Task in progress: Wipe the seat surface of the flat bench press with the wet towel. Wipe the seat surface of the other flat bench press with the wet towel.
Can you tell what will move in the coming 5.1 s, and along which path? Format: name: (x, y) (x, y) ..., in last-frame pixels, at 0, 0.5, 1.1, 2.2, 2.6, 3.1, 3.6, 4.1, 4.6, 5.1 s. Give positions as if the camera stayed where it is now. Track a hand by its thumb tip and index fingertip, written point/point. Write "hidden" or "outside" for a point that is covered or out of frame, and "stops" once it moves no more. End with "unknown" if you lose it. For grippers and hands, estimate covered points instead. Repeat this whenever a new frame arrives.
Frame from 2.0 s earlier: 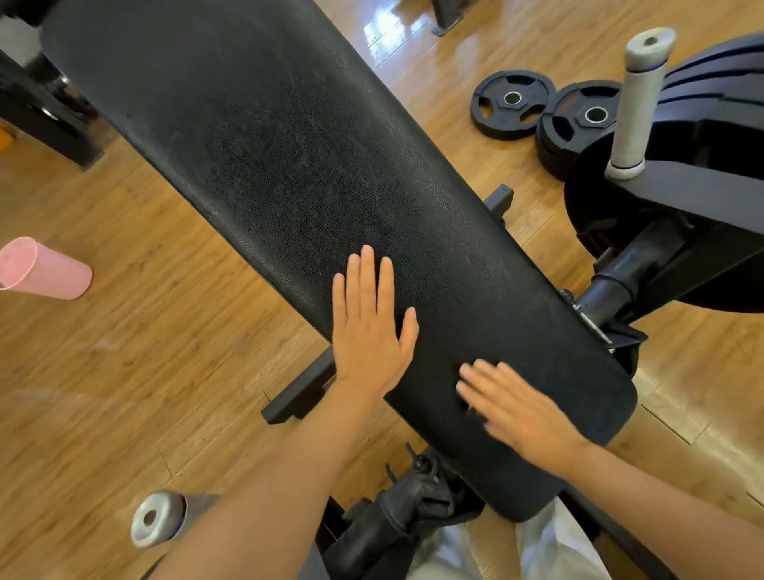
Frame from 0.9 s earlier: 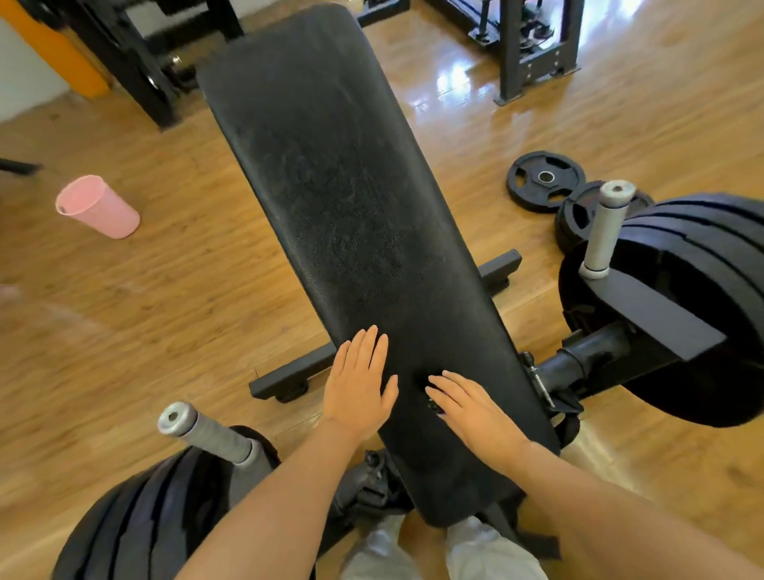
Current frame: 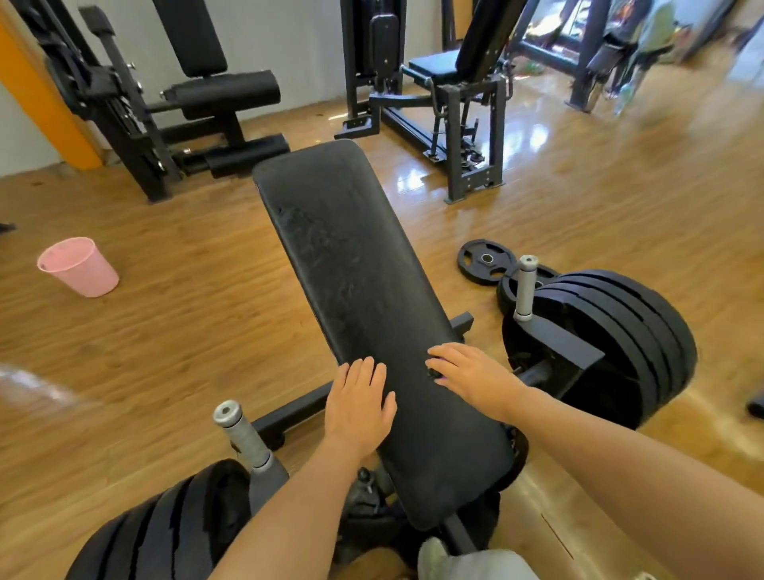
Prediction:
purple towel with black trim: (434, 373) (496, 378) (595, 326) outside (746, 277) outside outside outside (722, 144) (641, 98)
left hand: (394, 383)/(382, 351) (454, 395)/(442, 364) (553, 340)/(540, 312) (742, 283)/(716, 262) (722, 276)/(701, 256) (723, 273)/(705, 256) outside/(756, 238) outside/(730, 220) (719, 140)/(681, 151) (641, 99)/(619, 100)
right hand: (440, 386)/(431, 365) (502, 394)/(491, 368) (604, 347)/(594, 321) outside/(751, 274) (757, 277)/(732, 268) outside/(753, 267) outside outside (728, 147)/(717, 139) (645, 98)/(635, 92)

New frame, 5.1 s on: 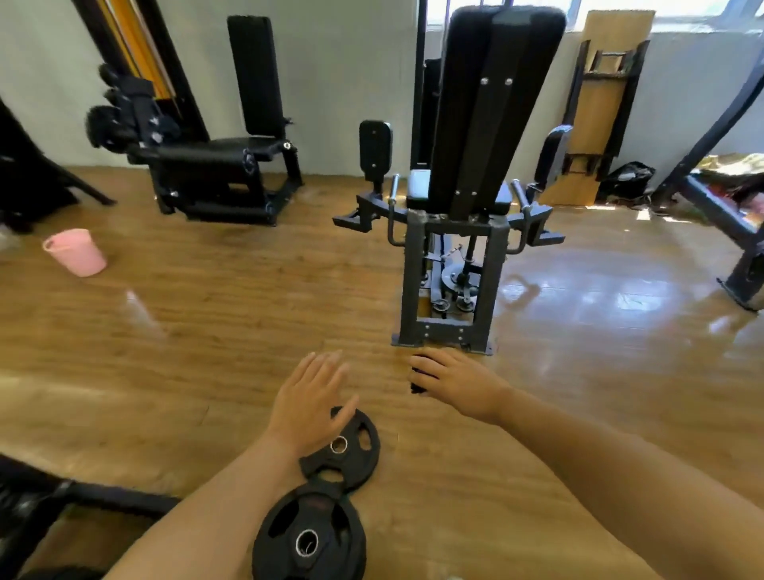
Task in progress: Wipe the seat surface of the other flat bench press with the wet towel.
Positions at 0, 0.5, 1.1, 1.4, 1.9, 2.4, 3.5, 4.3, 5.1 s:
purple towel with black trim: (418, 386) (356, 303) (278, 232) (220, 222) (130, 227) outside outside outside outside
left hand: (353, 396)/(342, 371) (315, 311)/(298, 313) (245, 241)/(230, 254) (193, 237)/(177, 249) (112, 237)/(87, 246) outside outside outside outside
right hand: (433, 390)/(408, 369) (357, 300)/(348, 303) (274, 231)/(272, 234) (217, 220)/(216, 225) (126, 226)/(123, 230) outside outside outside outside

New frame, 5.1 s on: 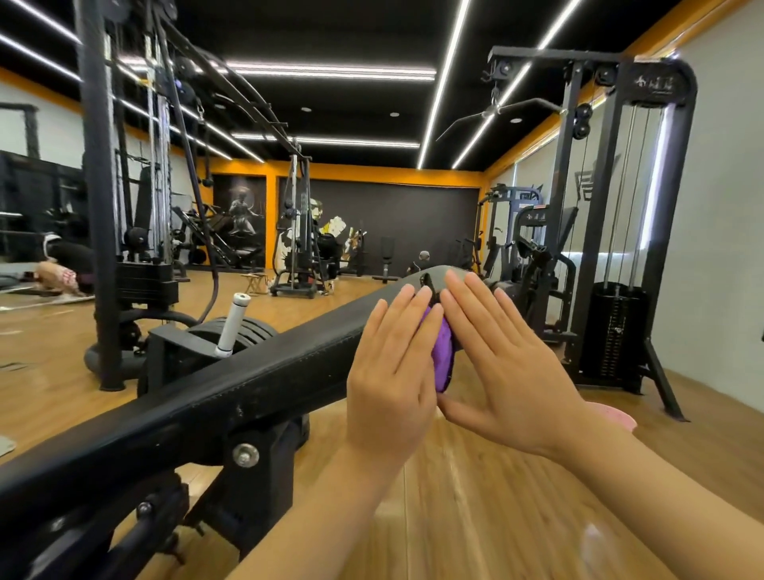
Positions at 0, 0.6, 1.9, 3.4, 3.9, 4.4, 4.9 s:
purple towel with black trim: (439, 347) (408, 349) (387, 349) (330, 372) (327, 371) (329, 367) (317, 375)
left hand: (425, 334)/(431, 302) (402, 344)/(395, 305) (394, 335)/(371, 296) (322, 360)/(314, 322) (323, 360)/(314, 321) (320, 360)/(311, 321) (310, 366)/(304, 326)
right hand: (429, 384)/(445, 290) (432, 375)/(445, 292) (429, 363)/(447, 292) (422, 357)/(421, 295) (369, 371)/(362, 312) (363, 373)/(359, 312) (353, 368)/(359, 312)

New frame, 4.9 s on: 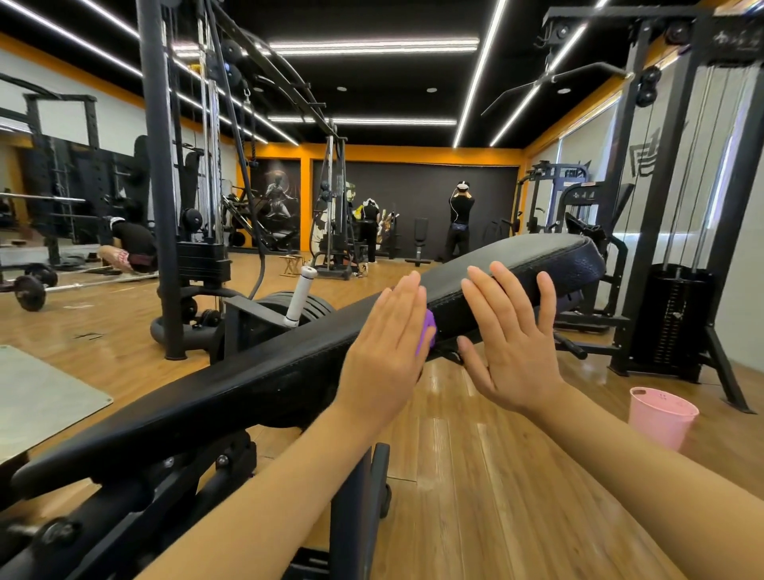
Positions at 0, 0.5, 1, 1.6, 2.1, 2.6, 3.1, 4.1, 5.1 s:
purple towel with black trim: (425, 331) (424, 347) (397, 369) (318, 392) (258, 405) (258, 409) (289, 396) (176, 429) (214, 424)
left hand: (419, 322)/(412, 285) (421, 338)/(419, 299) (391, 351)/(387, 310) (308, 378)/(303, 343) (251, 399)/(231, 362) (247, 393)/(231, 362) (283, 380)/(271, 352) (154, 422)/(130, 405) (205, 415)/(184, 384)
right hand: (460, 325)/(467, 272) (459, 322)/(468, 273) (460, 323)/(468, 276) (451, 326)/(463, 279) (451, 326)/(463, 281) (450, 326)/(464, 283) (448, 330)/(463, 283) (356, 351)/(351, 320) (354, 346)/(347, 319)

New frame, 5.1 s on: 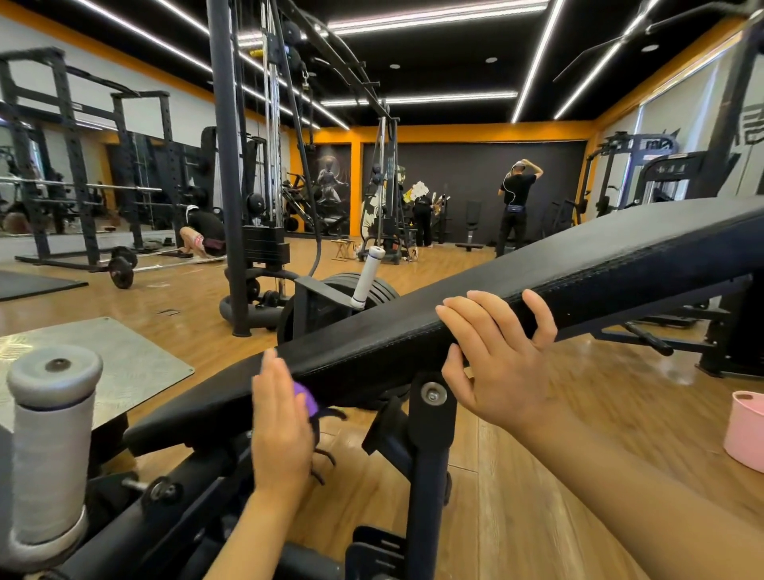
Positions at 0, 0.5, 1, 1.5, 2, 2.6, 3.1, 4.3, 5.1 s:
purple towel with black trim: (304, 402) (415, 369) (418, 365) (425, 312) (589, 121) outside outside (735, 199) outside
left hand: (295, 393)/(275, 360) (408, 351)/(391, 307) (415, 346)/(405, 316) (421, 288)/(417, 283) (591, 86)/(550, 135) outside (755, 194)/outside (740, 178)/(724, 213) outside/(705, 217)
right hand: (455, 329)/(447, 298) (455, 330)/(448, 296) (455, 335)/(447, 298) (458, 342)/(449, 328) (649, 165)/(617, 200) outside (761, 190)/(699, 206) outside/(714, 206) (760, 163)/(699, 186)

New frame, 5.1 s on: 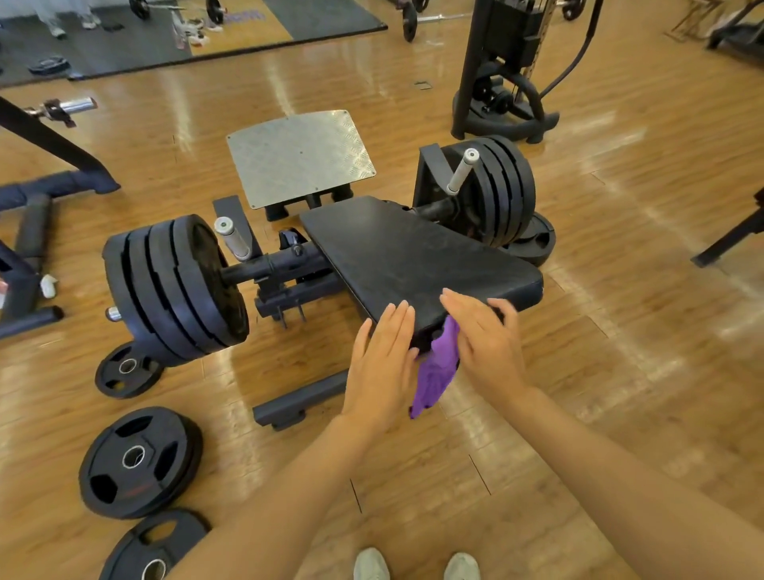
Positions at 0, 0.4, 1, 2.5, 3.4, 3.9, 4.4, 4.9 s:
purple towel with black trim: (436, 364) (427, 360) (418, 346) (491, 316) (497, 305) (497, 303) (499, 309) (509, 320)
left hand: (411, 350)/(407, 314) (403, 344)/(399, 306) (391, 346)/(393, 309) (426, 326)/(417, 297) stops
right hand: (458, 313)/(448, 298) (451, 318)/(443, 316) (412, 344)/(411, 315) (479, 312)/(477, 287) (488, 308)/(480, 286) (487, 313)/(481, 284) (501, 305)/(483, 297) (513, 304)/(493, 290)

